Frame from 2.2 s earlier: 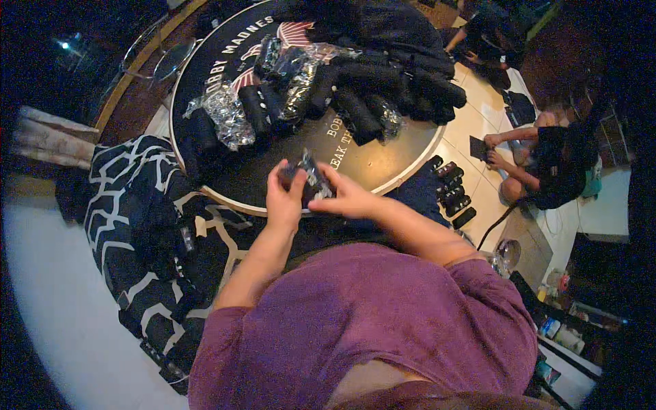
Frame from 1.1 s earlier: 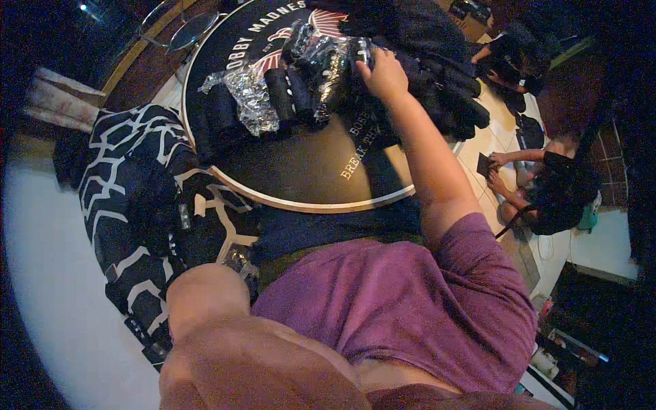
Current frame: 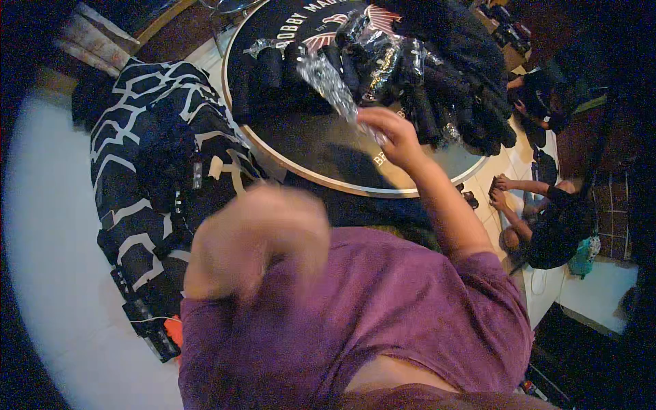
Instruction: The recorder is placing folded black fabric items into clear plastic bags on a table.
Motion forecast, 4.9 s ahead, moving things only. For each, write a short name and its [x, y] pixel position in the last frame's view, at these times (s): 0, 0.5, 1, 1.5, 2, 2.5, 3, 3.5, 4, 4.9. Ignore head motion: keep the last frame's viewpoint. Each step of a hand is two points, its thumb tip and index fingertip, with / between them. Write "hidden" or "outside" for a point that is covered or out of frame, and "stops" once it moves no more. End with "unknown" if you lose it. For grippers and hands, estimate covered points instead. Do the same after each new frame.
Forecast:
clear plastic bag: [331, 88] [345, 136] [371, 141] [377, 154] [377, 150] [364, 149] [361, 154] [328, 153] [321, 151] [381, 164]
left hand: [263, 209]/[302, 226] [281, 113]/[301, 110] [297, 119]/[319, 109] [313, 132]/[318, 132] [308, 129]/[317, 133] [288, 140]/[301, 144] [294, 163]/[308, 164] [287, 182]/[299, 181] [290, 188]/[293, 178] [325, 182]/[324, 170]
right hand: [373, 130]/[360, 116] [425, 157]/[414, 140] [426, 135]/[421, 136] [431, 142]/[428, 143] [439, 140]/[435, 143] [432, 141]/[419, 142] [414, 133]/[410, 136] [345, 91]/[347, 79] [344, 78]/[345, 56] [439, 155]/[442, 134]

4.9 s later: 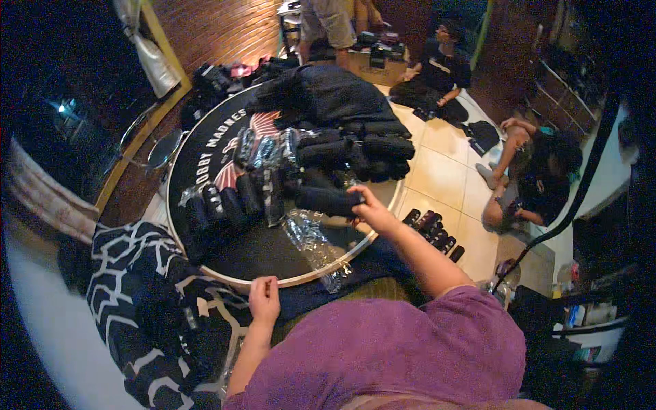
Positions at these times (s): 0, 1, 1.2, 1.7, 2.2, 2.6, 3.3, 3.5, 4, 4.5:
clear plastic bag: [315, 246] [293, 255] [304, 253] [235, 252] [279, 254] [278, 256] [278, 255] [283, 246] [284, 243] [273, 248]
rolled black fabric item: [326, 201] [329, 227] [338, 225] [338, 226] [340, 224] [346, 225] stops
left hand: [277, 284]/[273, 275] [310, 286]/[297, 266] [310, 278]/[308, 268] [243, 266]/[237, 255] [299, 273]/[294, 252] [284, 260]/[280, 242] [271, 258]/[258, 241] [266, 257]/[252, 239] [292, 253]/[283, 233] [304, 264]/[290, 245]
right hand: [353, 210]/[347, 192] [334, 243]/[336, 217] [340, 244]/[347, 217] [342, 242]/[347, 217] [340, 243]/[347, 218] [301, 243]/[299, 220] [321, 270]/[302, 270] [320, 272]/[307, 266] [316, 274]/[299, 258] [322, 255]/[317, 236]

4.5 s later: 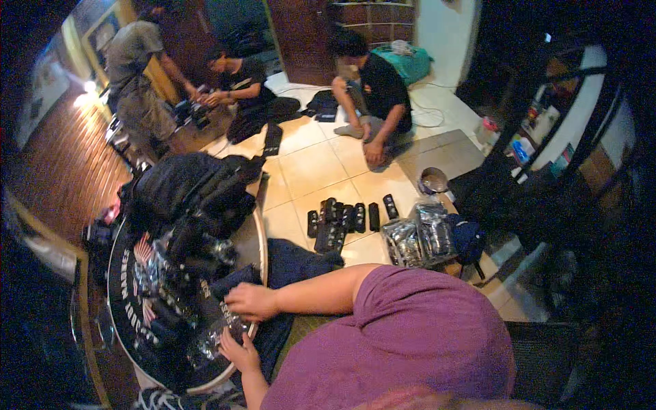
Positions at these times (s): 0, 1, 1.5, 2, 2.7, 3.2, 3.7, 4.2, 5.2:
clear plastic bag: [215, 340] [213, 345] [212, 349] [216, 346] [217, 355] [220, 351] [218, 356] [203, 339] [208, 344]
rolled black fabric item: [237, 283] [245, 295] [240, 300] [243, 295] [243, 295] [243, 295] [237, 297] [240, 297] [248, 321]
left hand: [246, 334]/[225, 328] [242, 337]/[228, 336] [239, 340]/[235, 338] [240, 341]/[237, 345] [246, 342]/[219, 344] [257, 347]/[233, 336] [255, 346]/[247, 336] [214, 346]/[208, 340] [220, 333]/[216, 324]
right hand: [249, 317]/[232, 308] [255, 301]/[237, 282] [250, 299]/[232, 287] [242, 338]/[235, 313] [242, 344]/[229, 342] [257, 348]/[249, 345] [241, 304]/[224, 284] [249, 304]/[238, 289] [260, 327]/[236, 313]

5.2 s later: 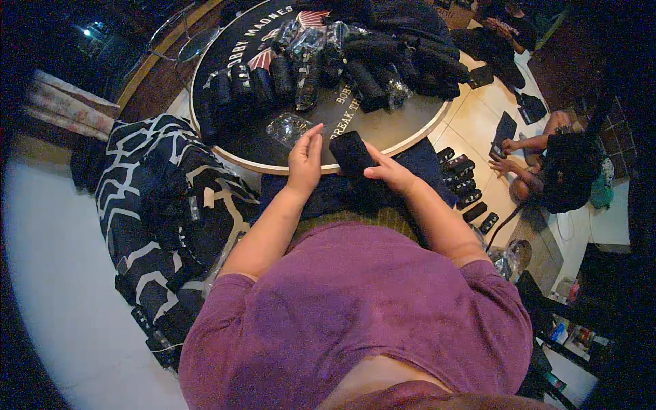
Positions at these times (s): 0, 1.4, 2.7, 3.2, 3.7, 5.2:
clear plastic bag: [294, 132] [292, 138] [309, 137] [310, 136] [300, 139] [300, 130]
rolled black fabric item: [354, 157] [343, 177] [330, 181] [327, 183] [338, 191] [344, 180]
left hand: [318, 136]/[321, 127] [305, 143]/[309, 136] [319, 169]/[322, 147] [314, 157]/[315, 148] [303, 145]/[304, 139] [321, 148]/[321, 140]
right hand: [363, 174]/[350, 140] [351, 197]/[335, 147] [340, 201]/[323, 161] [340, 204]/[319, 160] [357, 207]/[325, 159] [353, 197]/[335, 152]

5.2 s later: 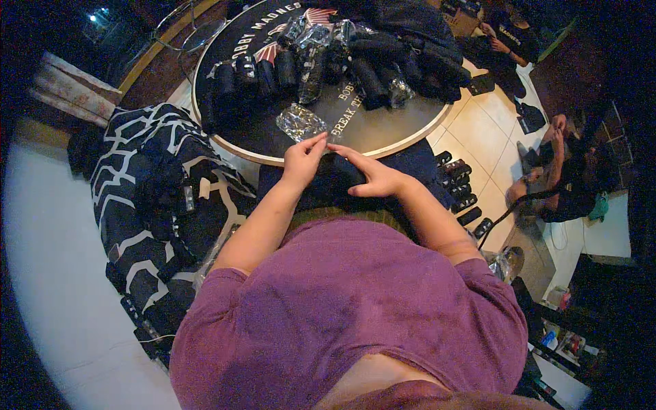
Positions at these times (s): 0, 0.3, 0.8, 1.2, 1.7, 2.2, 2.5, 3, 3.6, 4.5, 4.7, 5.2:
clear plastic bag: [302, 124] [303, 124] [298, 126] [297, 129] [301, 122] [300, 120] [301, 120] [301, 120] [304, 121] [317, 108] stops
rolled black fabric item: [343, 174] [344, 170] [350, 160] [346, 156] [342, 160] [343, 156] [343, 157] [340, 157] [345, 160] [338, 158] stops
right hand: [352, 192]/[336, 147] [350, 189]/[334, 150] [354, 168]/[349, 144] [344, 170]/[347, 138] [339, 175]/[354, 129] [337, 172]/[347, 137] [339, 173]/[349, 143] [338, 174]/[346, 137] [339, 175]/[350, 133] [332, 174]/[343, 137] stops

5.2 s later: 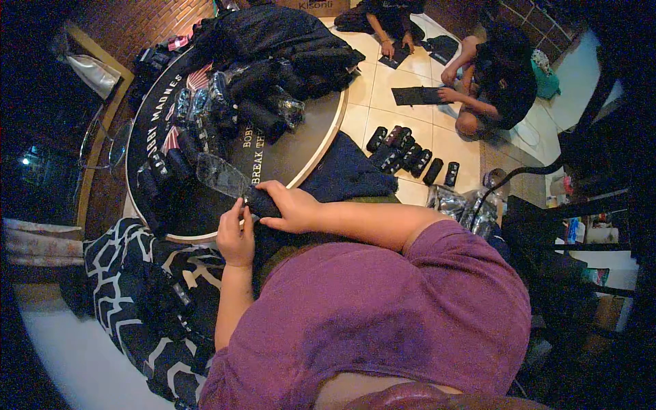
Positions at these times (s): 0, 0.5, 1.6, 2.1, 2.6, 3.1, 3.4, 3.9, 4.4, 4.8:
clear plastic bag: [223, 176] [226, 178] [214, 169] [200, 173] [199, 178] [210, 166] [224, 173] [234, 169] [228, 178] [211, 177]
rolled black fabric item: [262, 204] [264, 206] [266, 201] [265, 208] [265, 207] [269, 206] [281, 221] [284, 223] [280, 216] [270, 213]
left hand: [247, 210]/[243, 201] [248, 213]/[245, 205] [227, 212]/[226, 205] [230, 196]/[241, 182] [237, 204]/[239, 186] [260, 193]/[251, 182] [264, 198]/[262, 190] [256, 202]/[269, 195] [256, 204]/[266, 197] [251, 196]/[249, 191]
right hand: [265, 223]/[261, 184] [266, 224]/[259, 186] [270, 217]/[262, 180] [271, 225]/[257, 191] [271, 225]/[253, 186] [271, 217]/[263, 174] [276, 200]/[263, 178] [278, 203]/[273, 197] [278, 226]/[269, 189] [273, 234]/[260, 184]

